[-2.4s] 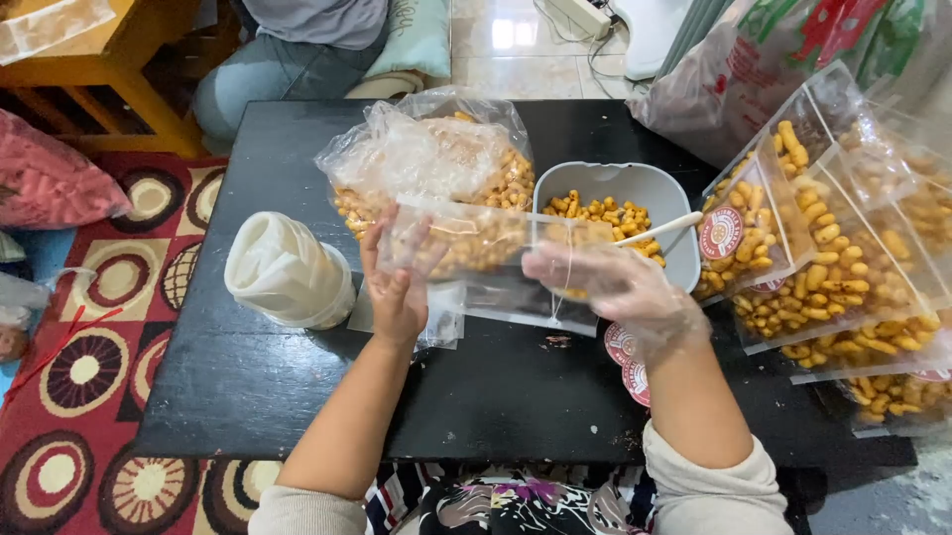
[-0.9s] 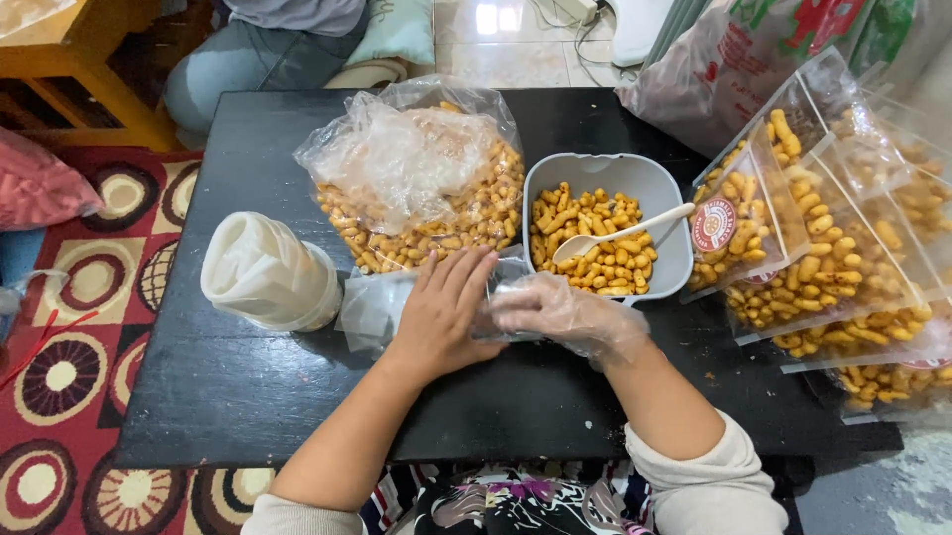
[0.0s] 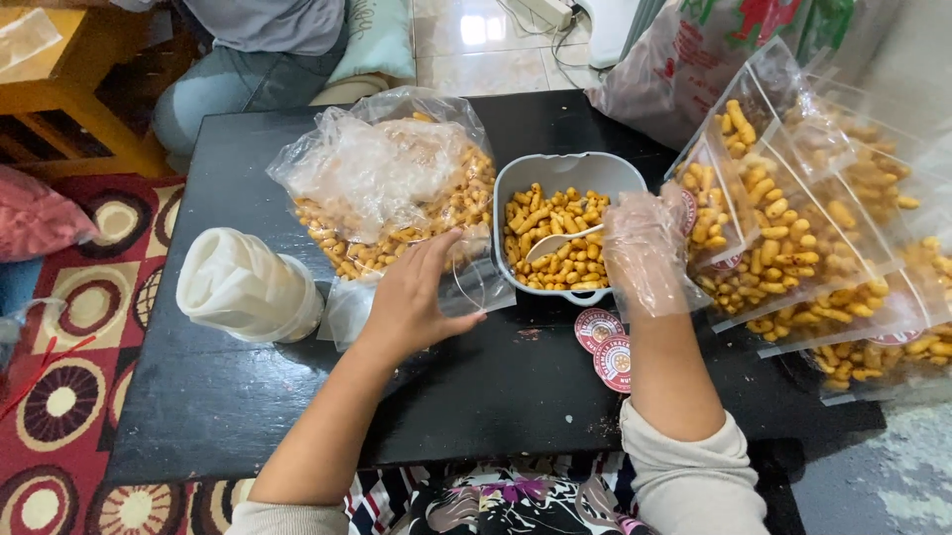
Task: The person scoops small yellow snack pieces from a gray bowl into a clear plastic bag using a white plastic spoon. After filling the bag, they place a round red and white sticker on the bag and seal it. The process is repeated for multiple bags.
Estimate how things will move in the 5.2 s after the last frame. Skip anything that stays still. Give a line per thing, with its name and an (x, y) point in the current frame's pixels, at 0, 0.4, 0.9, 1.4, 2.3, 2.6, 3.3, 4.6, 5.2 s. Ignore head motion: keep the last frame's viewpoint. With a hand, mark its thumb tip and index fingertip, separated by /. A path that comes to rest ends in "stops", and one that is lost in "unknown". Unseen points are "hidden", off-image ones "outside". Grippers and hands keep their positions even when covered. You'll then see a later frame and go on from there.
clear plastic zip pouch: (440, 293) (442, 283) (434, 285) (428, 283) (425, 289) (421, 289) stops
white plastic spoon: (580, 235) (564, 222) (507, 242) (507, 242) (521, 277) (522, 252) (591, 218) (557, 245) (515, 225)
gray plastic bowl: (570, 226) (570, 226) (565, 220) (575, 261) (558, 277) stops
left hand: (478, 320)/(459, 233) (478, 306)/(458, 220) (469, 304)/(448, 226) (459, 299)/(435, 223) (460, 314)/(443, 228) (457, 314)/(441, 228) (456, 316)/(444, 230) (451, 317)/(437, 230) (452, 319)/(435, 231)
right hand: (615, 226)/(602, 220) (560, 233)/(574, 199) (533, 289)/(544, 274) (564, 344)/(568, 330) (581, 295)/(574, 291) (582, 267)/(587, 262) (658, 212)/(656, 226) (609, 235)/(614, 222) (601, 231)/(606, 221)

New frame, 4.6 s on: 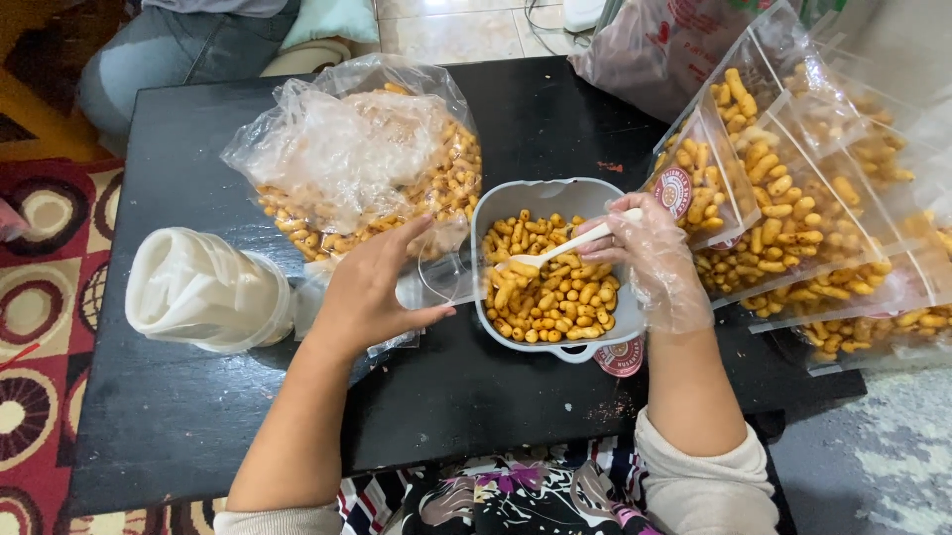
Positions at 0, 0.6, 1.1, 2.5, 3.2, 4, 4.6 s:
white plastic spoon: (574, 242) (552, 239) (616, 232) (574, 240) (511, 264) (576, 253) (568, 252)
right hand: (609, 219)/(614, 204) (610, 219)/(616, 208) (667, 232)/(680, 224) (628, 211)/(631, 200) (581, 263)/(572, 266) (605, 222)/(603, 214) (612, 217)/(612, 210)

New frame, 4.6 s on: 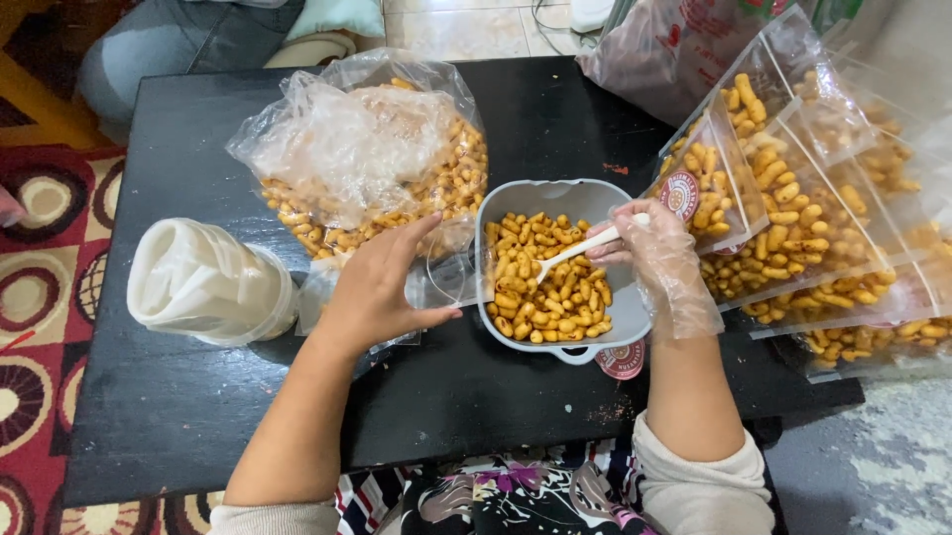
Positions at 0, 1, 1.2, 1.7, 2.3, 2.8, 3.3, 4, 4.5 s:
white plastic spoon: (577, 250) (537, 248) (541, 252) (625, 229) (583, 250) (584, 243) (536, 248) (598, 229) (570, 251)
left hand: (449, 313)/(439, 216) (451, 314)/(439, 218) (449, 315)/(439, 216) (450, 314)/(441, 216) (451, 319)/(442, 218) (449, 317)/(441, 217) (451, 315)/(442, 217) (450, 316)/(451, 239) (450, 314)/(455, 241)
right hand: (617, 217)/(618, 210) (583, 237)/(587, 227) (597, 252)/(590, 259) (658, 198)/(656, 199) (620, 215)/(618, 209) (639, 210)/(640, 200) (583, 243)/(583, 232) (633, 202)/(631, 202) (606, 224)/(599, 216)

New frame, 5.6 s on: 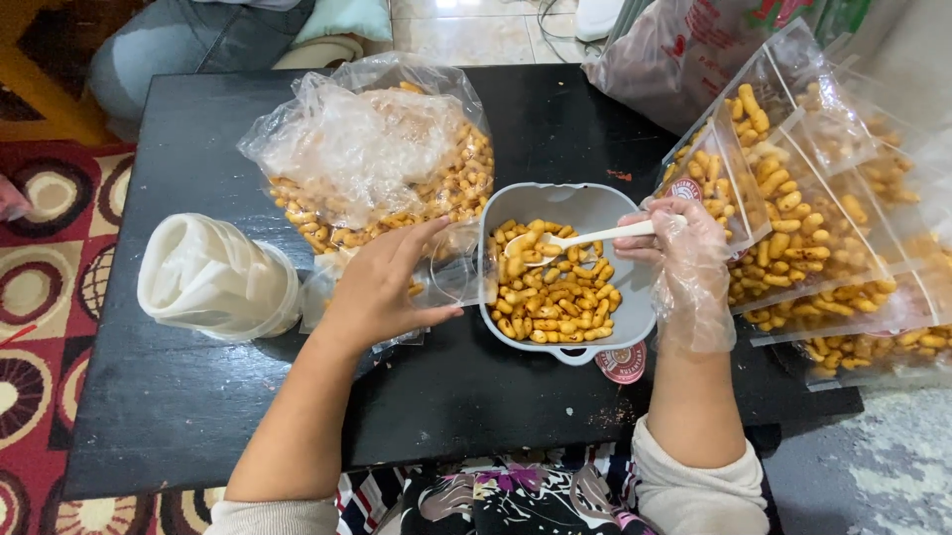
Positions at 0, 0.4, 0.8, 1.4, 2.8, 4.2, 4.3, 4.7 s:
white plastic spoon: (592, 236) (539, 253) (637, 239) (587, 262) (542, 250) (587, 261) (583, 262) (584, 251)
right hand: (658, 215)/(659, 206) (592, 253)/(592, 246) (661, 218)/(659, 216) (617, 221)/(611, 219) (595, 236)/(598, 229) (625, 218)/(624, 216) (623, 221)/(623, 218) (641, 214)/(642, 208)

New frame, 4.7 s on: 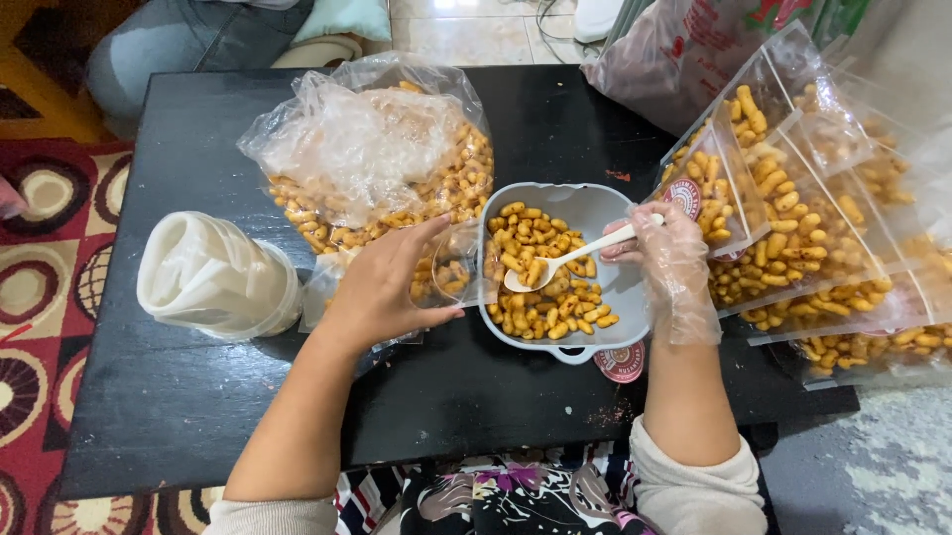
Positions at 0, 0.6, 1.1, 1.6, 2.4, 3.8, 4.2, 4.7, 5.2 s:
clear plastic zip pouch: (418, 282) (418, 283) (417, 282) (416, 282) (418, 280) (404, 249) (380, 249) (412, 285) (412, 286)
white plastic spoon: (583, 250) (560, 245) (629, 235) (603, 262) (583, 254) (617, 229) (628, 216) (620, 234) (576, 259)
left hand: (453, 314)/(448, 217) (457, 316)/(449, 216) (455, 317)/(449, 216) (454, 318)/(447, 220) (454, 315)/(448, 217) (440, 289)/(384, 189) (417, 276)/(323, 168) (450, 317)/(440, 217) (451, 318)/(443, 218)
right hand: (640, 213)/(640, 206) (627, 219)/(624, 217) (661, 219)/(662, 212) (619, 227)/(616, 224) (620, 222)/(620, 217) (723, 240)/(712, 230) (691, 216)/(693, 214) (662, 202)/(659, 204) (616, 221)/(605, 216)

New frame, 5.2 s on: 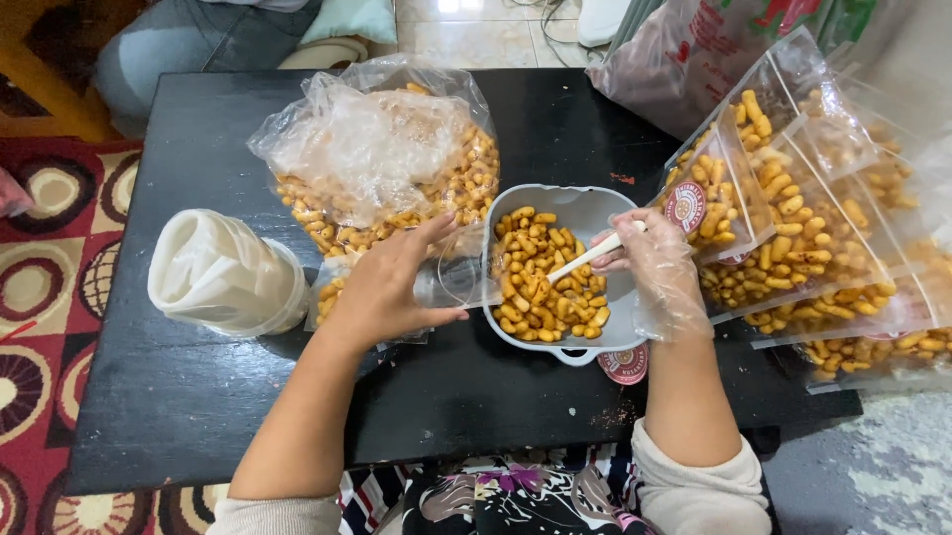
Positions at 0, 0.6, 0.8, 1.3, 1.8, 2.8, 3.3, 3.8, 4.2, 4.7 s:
white plastic spoon: (582, 260) (582, 254) (591, 249) (538, 257) (639, 243) (578, 262) (583, 241) (592, 249) (628, 252) (581, 263)
right hand: (621, 223)/(611, 218) (639, 218)/(635, 212) (652, 214)/(649, 206) (597, 254)/(599, 248) (673, 207)/(666, 208) (631, 222)/(624, 218) (659, 214)/(657, 209) (684, 258)/(663, 240) (666, 210)/(664, 211) (616, 225)/(606, 222)

